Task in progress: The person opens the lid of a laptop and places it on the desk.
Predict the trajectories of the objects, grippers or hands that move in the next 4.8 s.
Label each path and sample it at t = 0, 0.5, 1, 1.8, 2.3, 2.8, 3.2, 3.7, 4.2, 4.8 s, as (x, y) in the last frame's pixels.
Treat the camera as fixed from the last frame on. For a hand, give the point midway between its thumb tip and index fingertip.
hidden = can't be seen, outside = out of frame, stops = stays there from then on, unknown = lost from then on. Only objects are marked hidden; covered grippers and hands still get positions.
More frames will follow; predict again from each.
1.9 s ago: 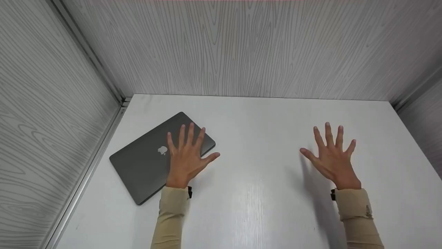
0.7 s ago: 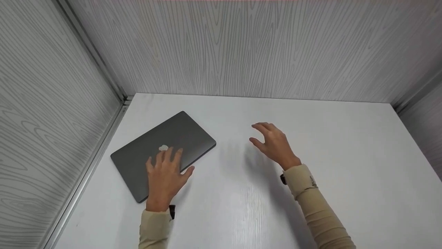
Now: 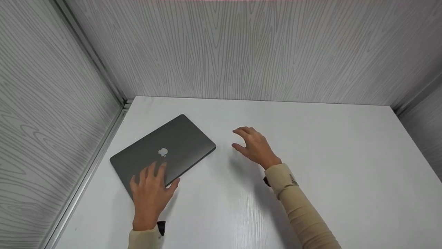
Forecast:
gray MacBook laptop: (162, 156) (162, 156) (162, 156) (162, 155) (162, 154) (162, 154) (162, 154) (171, 152) (182, 151) (197, 148)
left hand: (168, 168) (156, 173) (145, 177) (143, 182) (144, 181) (142, 183) (143, 182) (148, 178) (158, 176) unknown
right hand: (230, 135) (217, 140) (206, 143) (200, 148) (196, 148) (193, 148) (193, 149) (202, 150) (212, 151) (227, 151)

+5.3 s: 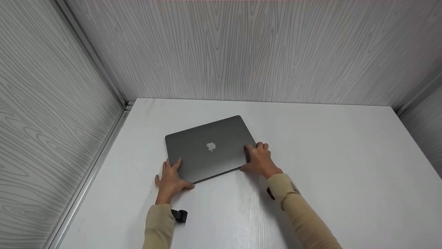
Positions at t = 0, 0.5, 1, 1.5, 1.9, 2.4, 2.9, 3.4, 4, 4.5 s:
gray MacBook laptop: (211, 149) (218, 149) (223, 149) (231, 149) (238, 149) (247, 149) (259, 150) (259, 149) (261, 153) (263, 155)
right hand: (240, 154) (247, 155) (251, 156) (259, 158) (266, 160) (275, 162) (285, 164) (285, 166) (287, 172) (289, 173)

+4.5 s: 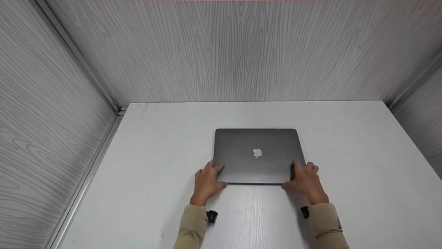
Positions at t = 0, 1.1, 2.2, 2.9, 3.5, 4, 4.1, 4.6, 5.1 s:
left hand: (221, 171) (213, 180) (211, 186) (230, 194) stops
right hand: (285, 172) (256, 172) (258, 172) (258, 171) (260, 169) (266, 169) (269, 171) (281, 170) (297, 171)

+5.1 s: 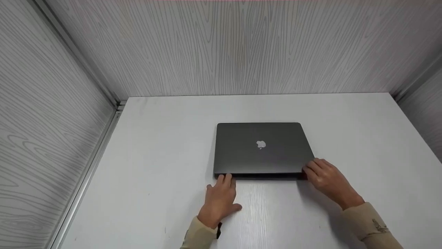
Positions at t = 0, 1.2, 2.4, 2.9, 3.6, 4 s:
right hand: (302, 165) (314, 162) (319, 138) (320, 127) (321, 116) (321, 111)

